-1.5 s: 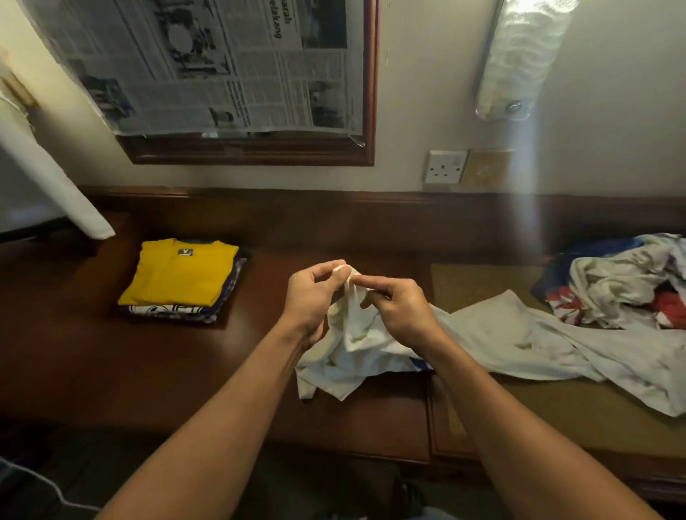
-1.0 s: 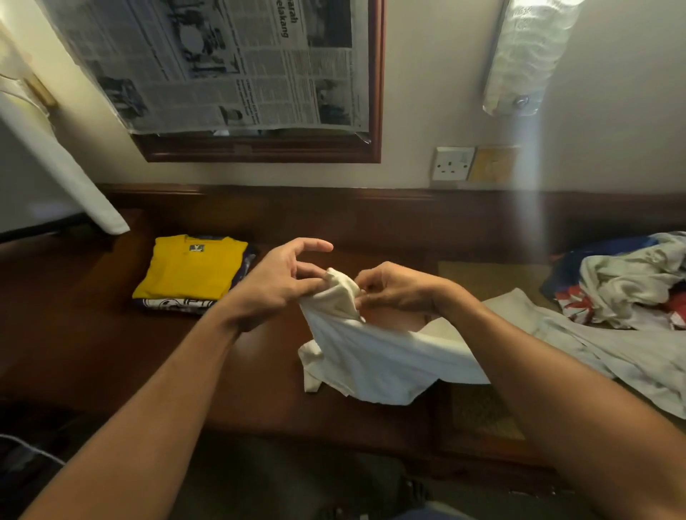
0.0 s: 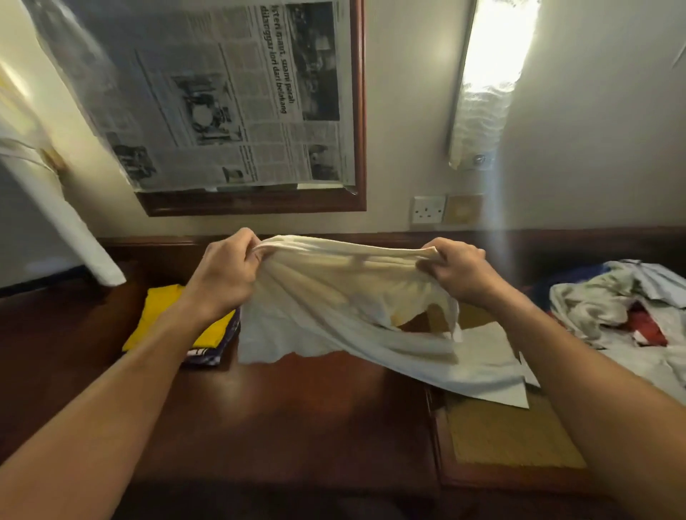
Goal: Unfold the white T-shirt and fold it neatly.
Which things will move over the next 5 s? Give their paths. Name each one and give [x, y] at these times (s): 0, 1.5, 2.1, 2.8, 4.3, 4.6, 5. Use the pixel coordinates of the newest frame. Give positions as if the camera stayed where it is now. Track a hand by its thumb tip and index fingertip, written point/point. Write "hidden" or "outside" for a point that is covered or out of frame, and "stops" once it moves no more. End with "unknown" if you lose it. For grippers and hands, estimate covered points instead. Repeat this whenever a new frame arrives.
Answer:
white T-shirt with football player print: [359, 306] [342, 456] hidden outside [382, 361] [384, 357] [387, 344]
left hand: [267, 245]/[258, 258] [20, 254]/[53, 249] unknown
right hand: [418, 259]/[419, 258] outside unknown

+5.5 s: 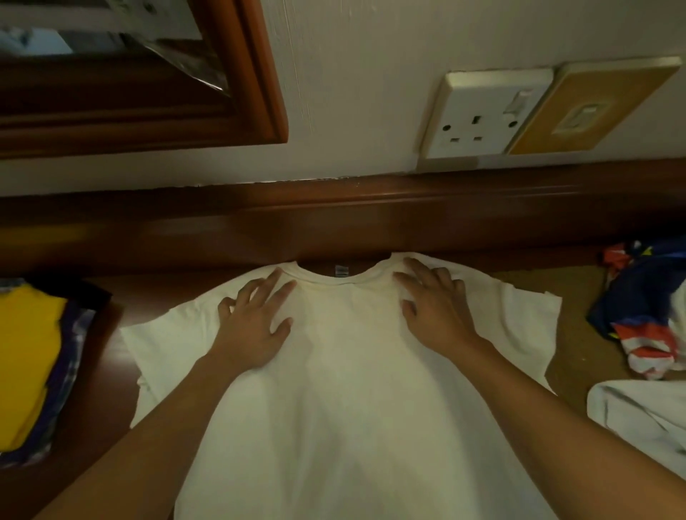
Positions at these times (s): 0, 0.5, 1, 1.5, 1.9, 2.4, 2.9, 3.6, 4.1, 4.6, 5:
white T-shirt with football player print: [359, 407] [370, 430] [405, 437] [421, 435] [422, 435] [441, 435] [428, 428] [392, 442] [336, 445] [305, 461] [302, 461]
left hand: [290, 320]/[289, 284] [271, 351]/[279, 330] [488, 323]/[504, 300] [492, 326]/[504, 293] [538, 329]/[554, 313] [564, 330]/[567, 296] [468, 345]/[474, 317] [333, 388]/[332, 355] [143, 455]/[130, 443] [121, 434]/[122, 440] [125, 425]/[123, 436]
right hand: [404, 302]/[398, 275] [552, 334]/[529, 293] [541, 325]/[543, 322] [613, 327]/[617, 324] [560, 407]/[567, 405] [615, 446]/[616, 447] [599, 338]/[598, 349] [574, 321]/[574, 315] [266, 376]/[255, 354] [156, 381]/[142, 368] [175, 369]/[153, 355]

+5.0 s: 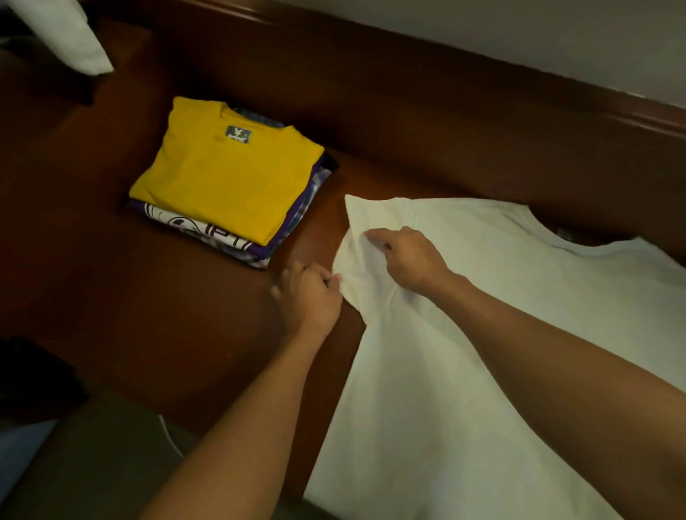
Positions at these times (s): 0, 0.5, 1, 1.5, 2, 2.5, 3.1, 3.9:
white T-shirt with football player print: [498, 375] [502, 369] [523, 385] [547, 452] [558, 460] [567, 443] [539, 425] [548, 439]
left hand: [337, 272]/[330, 280] [331, 279]/[318, 257] [345, 302]/[345, 273] [389, 457]/[387, 396] [357, 478]/[345, 423] [339, 475]/[317, 452] [310, 510]/[289, 494] outside/[305, 506]
right hand: [385, 249]/[369, 229] [389, 253]/[366, 229] [469, 293]/[464, 273] outside/[630, 508] [594, 505]/[605, 448] [509, 333]/[493, 293] [358, 253]/[327, 247] [387, 242]/[379, 230]

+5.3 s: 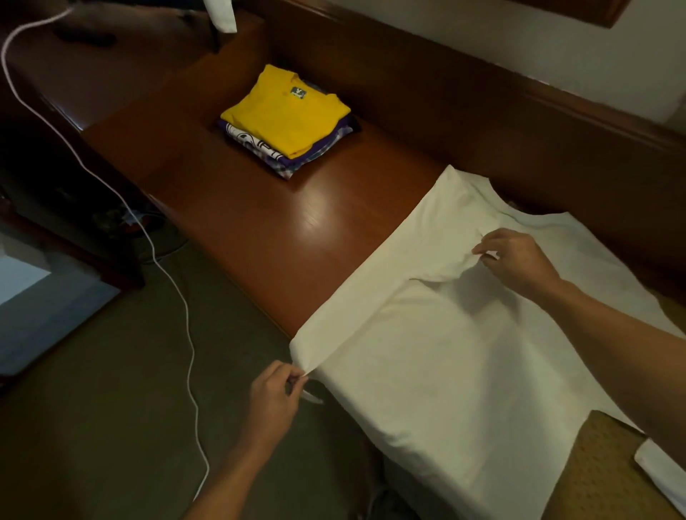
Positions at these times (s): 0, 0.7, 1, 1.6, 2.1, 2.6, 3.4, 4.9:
white T-shirt with football player print: [472, 338] [477, 338] [476, 339] [476, 342] [476, 342] [477, 333] [474, 314] [468, 325]
left hand: [304, 383]/[302, 380] [306, 382]/[306, 376] [321, 397]/[318, 388] [298, 364]/[296, 355] [301, 365]/[298, 355] [345, 314]/[356, 294] [431, 216]/[444, 202] [475, 236]/[494, 237]
right hand: [483, 257]/[477, 251] [496, 247]/[491, 238] [493, 276]/[488, 253] [371, 309]/[378, 319] [384, 320]/[392, 323] [440, 282]/[434, 278] [497, 249]/[498, 257] [554, 463]/[575, 478]

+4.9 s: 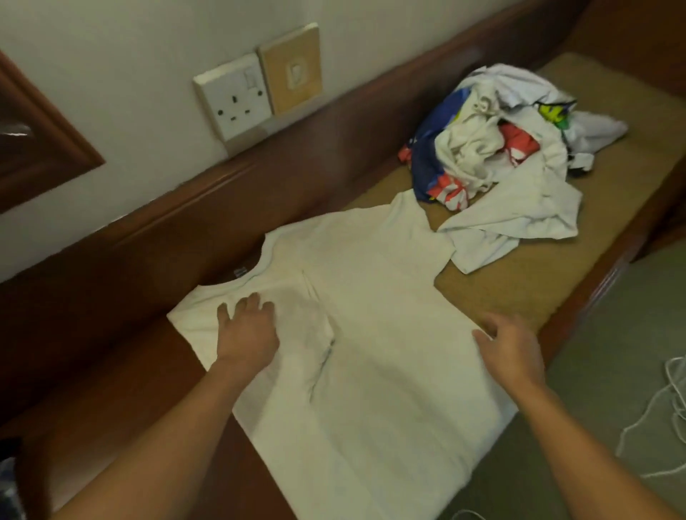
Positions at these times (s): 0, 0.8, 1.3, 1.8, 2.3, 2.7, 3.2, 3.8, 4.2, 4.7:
white T-shirt with football player print: [354, 359] [382, 339] [382, 341] [362, 362] [346, 385] [335, 387] [330, 393] stops
left hand: [264, 326]/[269, 305] [412, 236]/[430, 222] [411, 230]/[407, 221] [363, 235]/[376, 232] [302, 274]/[312, 267] [258, 340]/[267, 331] [255, 343]/[261, 329] [290, 363]/[316, 347] [295, 347]/[307, 338] [325, 383]/[344, 365]
right hand: [475, 333]/[481, 320] [506, 357]/[505, 343] [508, 364]/[511, 360] [509, 369]/[510, 367] [488, 392]/[486, 384] [436, 452]/[434, 442] [444, 468]/[450, 451] [506, 491]/[510, 479] outside [456, 499]/[464, 494]

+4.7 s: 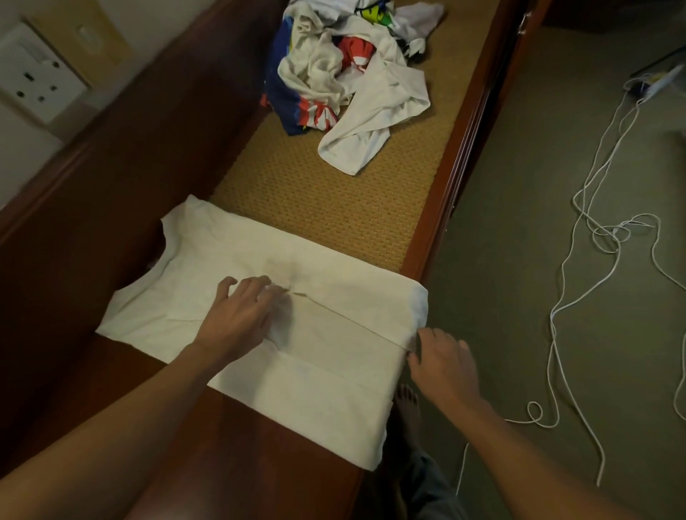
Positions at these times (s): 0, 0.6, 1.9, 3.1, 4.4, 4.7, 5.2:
white T-shirt with football player print: [279, 322] [281, 325] [271, 324] [249, 330] [270, 364] [276, 370] [283, 378]
left hand: [266, 312]/[276, 289] [249, 300]/[256, 287] [186, 292]/[191, 315] [183, 347]/[148, 336] [348, 499]/[318, 495] outside outside
right hand: [412, 347]/[417, 341] [415, 376]/[415, 374] [313, 261]/[321, 249] [207, 274]/[191, 251] [372, 417]/[364, 409] [353, 462]/[361, 459] [374, 469]/[377, 463]

